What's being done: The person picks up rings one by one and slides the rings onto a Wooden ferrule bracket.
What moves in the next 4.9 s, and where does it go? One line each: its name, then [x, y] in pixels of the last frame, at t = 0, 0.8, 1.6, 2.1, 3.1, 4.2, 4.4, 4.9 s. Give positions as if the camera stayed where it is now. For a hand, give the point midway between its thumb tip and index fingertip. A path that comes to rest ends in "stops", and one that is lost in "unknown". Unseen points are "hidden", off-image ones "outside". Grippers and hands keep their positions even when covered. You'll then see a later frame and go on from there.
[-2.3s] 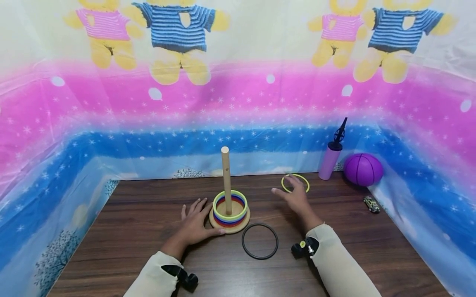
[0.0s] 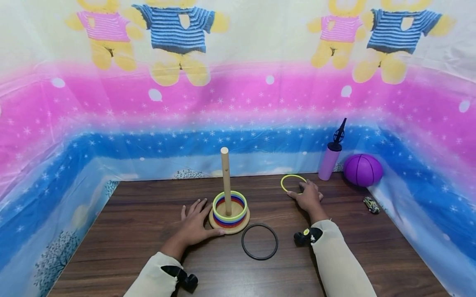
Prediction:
yellow ring: [295, 185] [291, 183] [277, 175] [265, 169] [252, 147] [231, 172] [230, 179] [230, 193]
right hand: [288, 185] [286, 183] [275, 176] [263, 170] [252, 150] [232, 175] [232, 182] [231, 193]

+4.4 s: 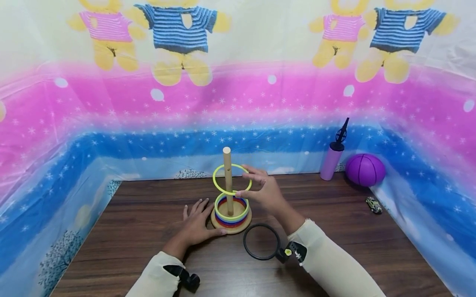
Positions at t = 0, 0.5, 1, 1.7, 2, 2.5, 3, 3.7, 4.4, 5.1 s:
yellow ring: [232, 179] [232, 192] [232, 199] [231, 203] stops
right hand: [234, 181] [233, 193] [233, 200] [231, 204] [231, 204] [232, 203] [242, 204] [254, 217] [259, 229] [258, 238]

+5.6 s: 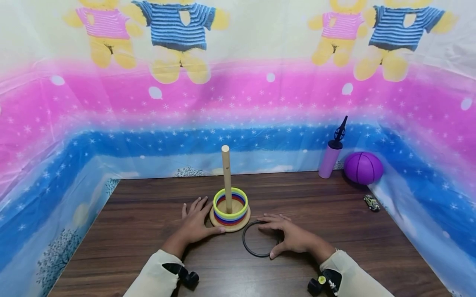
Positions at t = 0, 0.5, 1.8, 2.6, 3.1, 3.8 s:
black ring: [261, 238] [266, 232] [269, 158] [236, 156] [232, 178] [230, 198]
right hand: [257, 235] [263, 228] [264, 164] [234, 160] [230, 179] [228, 195]

